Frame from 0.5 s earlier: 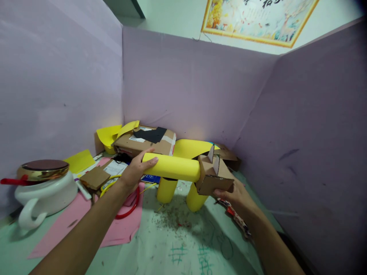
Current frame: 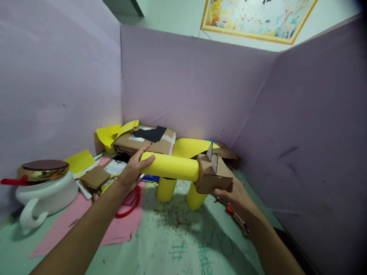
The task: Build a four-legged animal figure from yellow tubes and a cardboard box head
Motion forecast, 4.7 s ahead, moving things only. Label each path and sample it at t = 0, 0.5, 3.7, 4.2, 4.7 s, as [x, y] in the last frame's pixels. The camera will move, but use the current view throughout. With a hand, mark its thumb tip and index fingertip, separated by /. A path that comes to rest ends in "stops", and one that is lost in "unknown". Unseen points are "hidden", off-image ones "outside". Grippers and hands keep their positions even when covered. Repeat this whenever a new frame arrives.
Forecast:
right hand: [214, 188]/[215, 159] [210, 185]/[211, 169] unknown

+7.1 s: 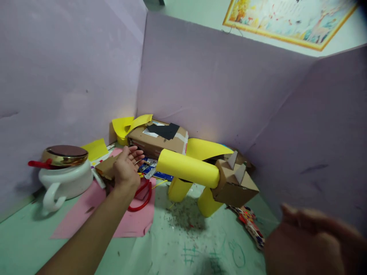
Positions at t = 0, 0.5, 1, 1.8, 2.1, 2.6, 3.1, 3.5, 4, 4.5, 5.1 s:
left hand: [132, 145]/[138, 149] [167, 171]/[167, 174] [173, 181]/[172, 183] [169, 178]/[165, 176] [169, 186]/[168, 180] [170, 188]/[167, 182] [170, 190]/[167, 184] [168, 188]/[166, 182] [163, 181]/[160, 177] [145, 166]/[146, 163] [144, 190]/[142, 194]

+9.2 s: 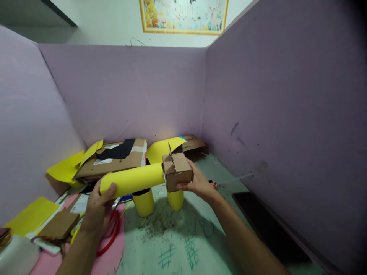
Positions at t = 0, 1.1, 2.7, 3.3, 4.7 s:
left hand: [118, 180]/[114, 171] [119, 182]/[117, 173] [123, 180]/[121, 172] [117, 179]/[117, 174] [70, 197]/[76, 193]
right hand: [175, 188]/[178, 156] [177, 186]/[176, 163] [176, 188]/[177, 154] [178, 190]/[181, 153] [213, 159]/[205, 157]

